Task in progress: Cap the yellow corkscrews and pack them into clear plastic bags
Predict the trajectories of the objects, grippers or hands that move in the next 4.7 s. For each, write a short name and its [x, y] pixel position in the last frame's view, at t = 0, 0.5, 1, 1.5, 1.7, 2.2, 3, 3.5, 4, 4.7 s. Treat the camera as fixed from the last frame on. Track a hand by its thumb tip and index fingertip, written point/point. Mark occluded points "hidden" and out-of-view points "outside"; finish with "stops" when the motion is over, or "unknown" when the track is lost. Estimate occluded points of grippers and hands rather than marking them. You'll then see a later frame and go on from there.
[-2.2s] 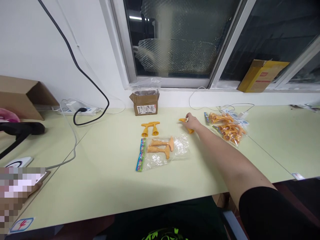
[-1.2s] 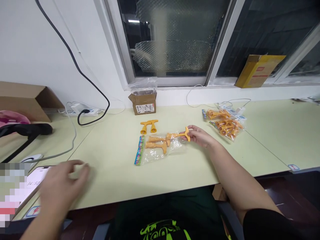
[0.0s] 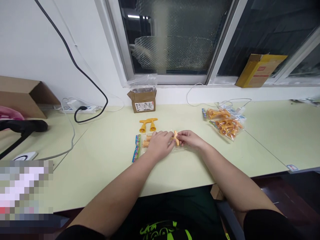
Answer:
yellow corkscrew: [175, 138] [173, 141] [172, 146] [163, 145] [160, 144] [151, 143] [151, 143] hidden hidden hidden
yellow corkscrew: [143, 125] [143, 125] [143, 125] [143, 125] [143, 125] [143, 123] [138, 116] [183, 125] [177, 138] hidden
clear plastic bag with colorful header: [159, 145] [157, 145] [157, 145] [158, 146] [158, 147] [157, 142] [156, 142] [156, 142] [152, 142] [149, 141]
left hand: [173, 140]/[172, 139] [169, 139]/[173, 137] [172, 141]/[173, 142] [176, 143]/[179, 144] [176, 144]/[179, 146] [142, 130]/[144, 126] [133, 119]/[128, 119] [152, 126]/[148, 122] [171, 139]/[175, 136] [170, 141]/[173, 139]
right hand: [175, 138]/[176, 138] [173, 141]/[171, 139] [174, 146]/[169, 138] [169, 151]/[164, 144] [168, 152]/[163, 145] [169, 145]/[163, 140] [179, 132]/[176, 127] [188, 124]/[185, 124] [178, 137]/[175, 136] [169, 147]/[169, 141]

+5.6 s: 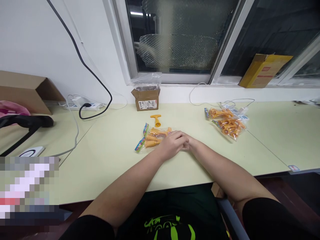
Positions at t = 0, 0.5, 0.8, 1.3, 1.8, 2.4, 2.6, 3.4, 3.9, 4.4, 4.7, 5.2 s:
yellow corkscrew: [157, 120] [157, 120] [157, 119] [156, 114] [186, 129] [197, 130] [188, 129] [181, 132] [174, 135] hidden hidden hidden
clear plastic bag with colorful header: [159, 139] [159, 140] [159, 141] [161, 138] [165, 140] [165, 137] [166, 136] [168, 135] [169, 135] [164, 136] [159, 138] [158, 138]
left hand: [182, 142]/[188, 144] [171, 131]/[176, 130] [158, 122]/[160, 119] [157, 119]/[158, 118] [172, 138]/[176, 130] [162, 139]/[163, 134] [160, 136]/[162, 134] [159, 131]/[161, 131] [166, 136]/[166, 132] [168, 137]/[173, 136] [169, 138]/[175, 134] [172, 145]/[173, 133]

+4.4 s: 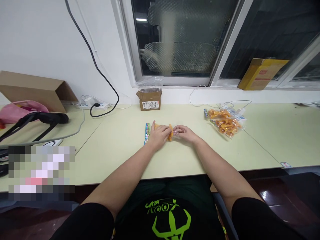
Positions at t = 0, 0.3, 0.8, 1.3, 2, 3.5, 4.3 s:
clear plastic bag with colorful header: [164, 133] [160, 134] [159, 135] [171, 136] [185, 115] [196, 109] [196, 109]
left hand: [168, 133]/[172, 133] [169, 134]/[174, 131] [172, 141]/[173, 131] [172, 143]/[171, 136] [155, 131]/[156, 132] [142, 123]/[140, 125] [144, 105]/[136, 95]
right hand: [174, 135]/[173, 131] [174, 135]/[170, 133] [174, 132]/[176, 134] [185, 128]/[183, 125] [186, 122]/[186, 113] [198, 119]/[200, 124] [192, 123]/[194, 126]

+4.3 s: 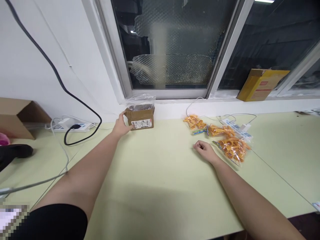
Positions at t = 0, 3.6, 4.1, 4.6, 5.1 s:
clear plastic bag with colorful header: [195, 124] [195, 124] [195, 124] [188, 130] [174, 144]
small brown cardboard box with label: [141, 116] hidden hidden [25, 141] [25, 141]
right hand: [194, 146]/[196, 149] [196, 150]/[196, 149] [195, 137]/[197, 130] [187, 139]/[186, 137] [190, 144]/[194, 141]

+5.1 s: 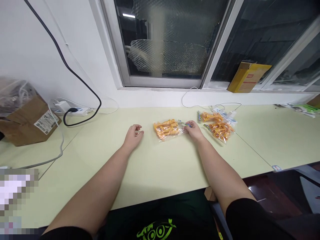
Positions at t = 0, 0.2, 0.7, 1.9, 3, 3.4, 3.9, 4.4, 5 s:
clear plastic bag with colorful header: [170, 129] [173, 132] [173, 124] [173, 119] [158, 134] [158, 133] [152, 125] [145, 112] [136, 111]
clear plastic bag with colorful header: [210, 117] [210, 117] [210, 117] [210, 117] [210, 117] [210, 117] [210, 117] [211, 117] [202, 119]
bunch of yellow corkscrews: [211, 117] [211, 117] [211, 117] [211, 117] [211, 117] [211, 117] [211, 117] [212, 117] [203, 118]
left hand: [143, 133]/[142, 129] [142, 133]/[140, 130] [148, 138]/[145, 129] [147, 131]/[144, 122] [142, 134]/[138, 121] [143, 132]/[143, 129] [139, 135]/[136, 122] [137, 120]/[136, 114] [133, 120]/[130, 115]
right hand: [184, 126]/[187, 124] [180, 127]/[184, 126] [186, 115]/[190, 112] [186, 123]/[185, 115] [177, 131]/[174, 122] [175, 129]/[174, 122] [175, 131]/[174, 130] [194, 121]/[197, 115] [197, 122]/[198, 118]

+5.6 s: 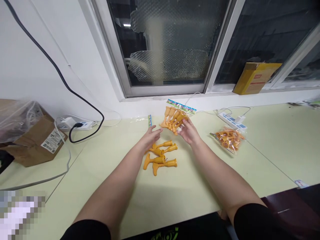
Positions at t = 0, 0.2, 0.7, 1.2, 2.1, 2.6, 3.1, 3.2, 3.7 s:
clear plastic bag with colorful header: [178, 117] [170, 117] [164, 119] [153, 110] [176, 95] [189, 122] [176, 123] [175, 123] [177, 115]
bunch of yellow corkscrews: [174, 119] [167, 119] [162, 122] [153, 117] [146, 128] [154, 135] [146, 140] [145, 140] [151, 142]
yellow corkscrew: hidden hidden hidden hidden [138, 122] [115, 148] stops
left hand: [162, 129]/[158, 127] [158, 122]/[162, 122] [153, 124]/[158, 121] [143, 123]/[154, 121] [144, 121]/[148, 122] [152, 124]/[151, 127] unknown
right hand: [182, 120]/[182, 117] [177, 118]/[173, 117] [168, 110]/[168, 112] [153, 92]/[154, 97] [187, 86]/[185, 89] [203, 115]/[200, 119] [185, 125]/[187, 123] [185, 125]/[187, 123] [187, 117]/[187, 116]

